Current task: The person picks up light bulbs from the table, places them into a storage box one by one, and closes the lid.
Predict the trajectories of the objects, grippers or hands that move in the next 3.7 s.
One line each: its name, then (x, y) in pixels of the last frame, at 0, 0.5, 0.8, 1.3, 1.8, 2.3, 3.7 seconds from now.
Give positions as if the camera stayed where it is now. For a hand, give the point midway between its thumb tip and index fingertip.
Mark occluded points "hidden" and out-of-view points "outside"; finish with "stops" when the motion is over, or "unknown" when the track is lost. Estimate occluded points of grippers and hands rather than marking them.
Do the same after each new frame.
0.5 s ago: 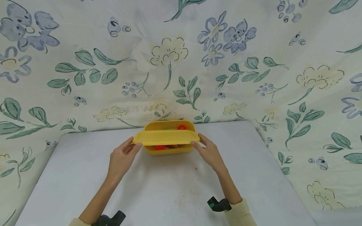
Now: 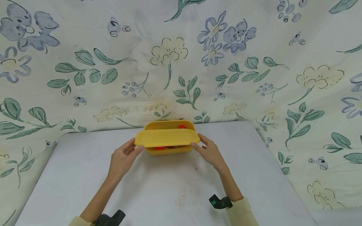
left hand: (130, 141) (133, 142) (133, 142) (135, 141) (137, 142) (138, 143) unknown

